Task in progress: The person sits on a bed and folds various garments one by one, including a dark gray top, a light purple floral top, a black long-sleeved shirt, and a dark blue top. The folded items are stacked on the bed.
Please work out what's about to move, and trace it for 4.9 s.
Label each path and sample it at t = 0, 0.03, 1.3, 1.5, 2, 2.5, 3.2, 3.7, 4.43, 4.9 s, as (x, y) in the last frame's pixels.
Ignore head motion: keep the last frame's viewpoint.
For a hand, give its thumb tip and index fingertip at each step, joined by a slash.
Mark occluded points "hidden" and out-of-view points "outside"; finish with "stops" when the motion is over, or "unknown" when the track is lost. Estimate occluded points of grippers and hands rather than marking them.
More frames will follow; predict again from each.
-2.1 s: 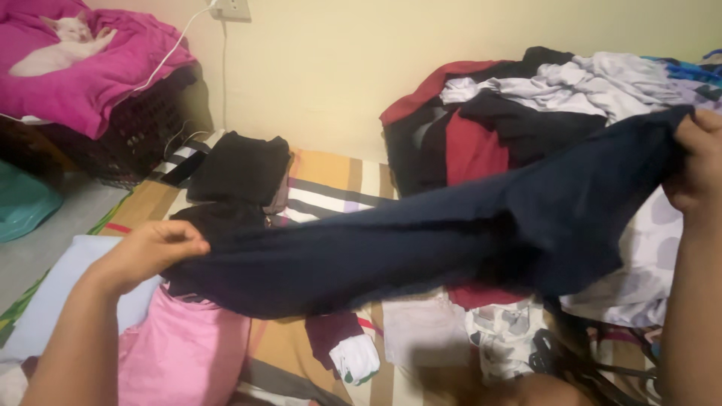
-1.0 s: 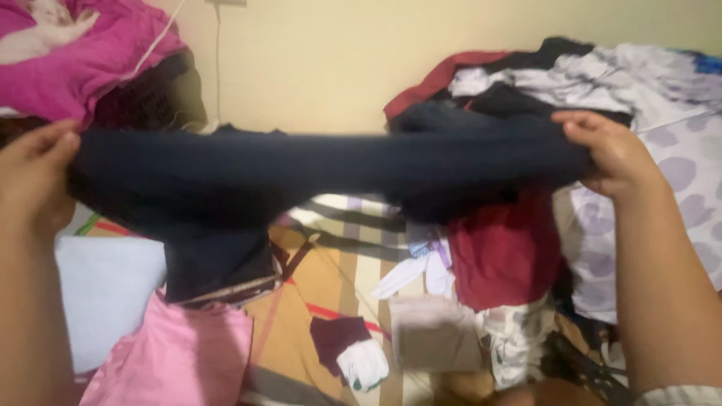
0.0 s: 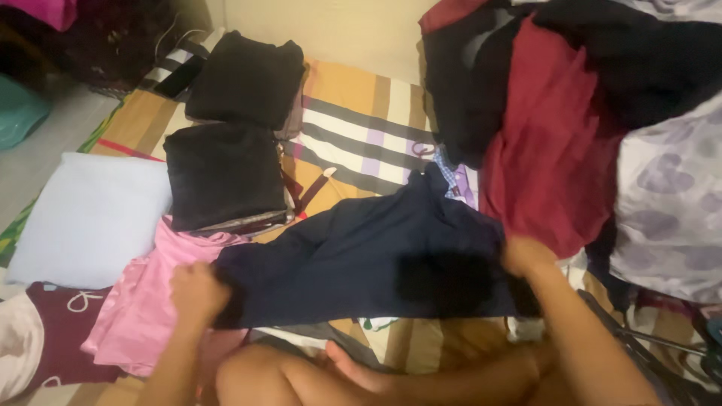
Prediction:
dark navy garment: (372, 265) (374, 265) (360, 286) (376, 285) (379, 283) (425, 280) (433, 283) (464, 282) (481, 274) (430, 252)
left hand: (220, 284)/(212, 271) (231, 280)/(225, 267) (236, 282)/(220, 281) (248, 284)/(211, 282) (243, 262)/(215, 263) (353, 275)/(342, 263) (330, 280)/(319, 262) (383, 271)/(367, 252) (417, 272)/(416, 270) (395, 252)/(457, 286)
right hand: (505, 255)/(509, 254) (495, 247)/(500, 242) (482, 256)/(485, 239) (412, 287)/(422, 252) (414, 285)/(425, 247) (419, 290)/(423, 250) (370, 275)/(387, 240) (521, 262)/(527, 233) (416, 256)/(420, 253) (450, 218)/(438, 217)

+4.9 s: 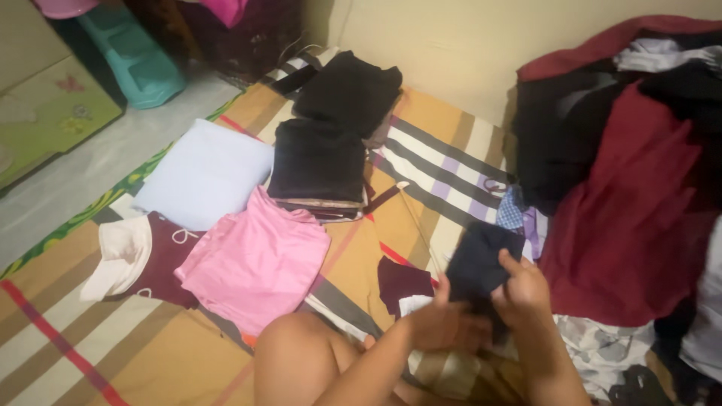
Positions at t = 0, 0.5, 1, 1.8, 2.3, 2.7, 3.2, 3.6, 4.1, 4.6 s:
dark navy garment: (483, 271) (281, 217) (158, 131) (185, 166) (184, 170) (184, 170) hidden hidden hidden hidden
white and lilac heart-print garment: (706, 304) (706, 304) (706, 304) (706, 304) (706, 304) (706, 304) outside hidden outside outside
left hand: (444, 269)/(497, 317) (258, 186)/(262, 187) (139, 121)/(119, 113) (240, 195)/(185, 197) (342, 178)/(303, 152) (535, 241)/(518, 196) (586, 284)/(582, 246) (645, 265)/(636, 257) (654, 307)/(649, 282) (682, 324)/(672, 299)
right hand: (504, 251)/(493, 248) (364, 233)/(343, 226) (257, 153)/(255, 150) (337, 186)/(330, 183) (463, 191)/(455, 186) (713, 269)/outside outside outside outside outside

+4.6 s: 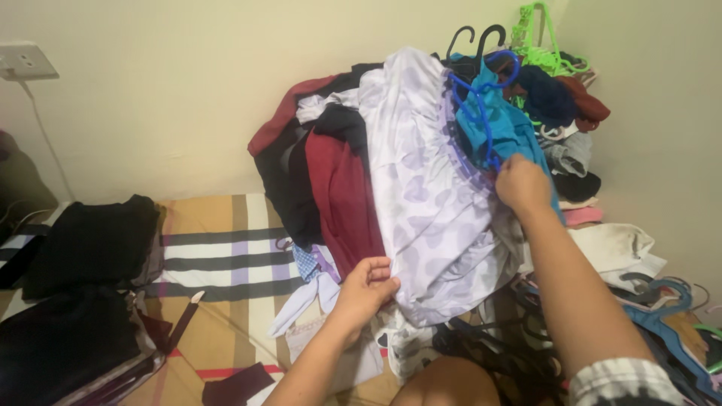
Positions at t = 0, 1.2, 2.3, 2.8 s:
white and lilac heart-print garment: (434, 197) (209, 336) outside (133, 360)
blue plastic hanger: (479, 107) (194, 316) outside (105, 217)
left hand: (397, 281)/(391, 263) (160, 309)/(116, 286) outside (3, 355)/outside
right hand: (506, 164)/(510, 168) (249, 334)/(243, 321) (190, 215)/(176, 224) (271, 303)/(275, 257)

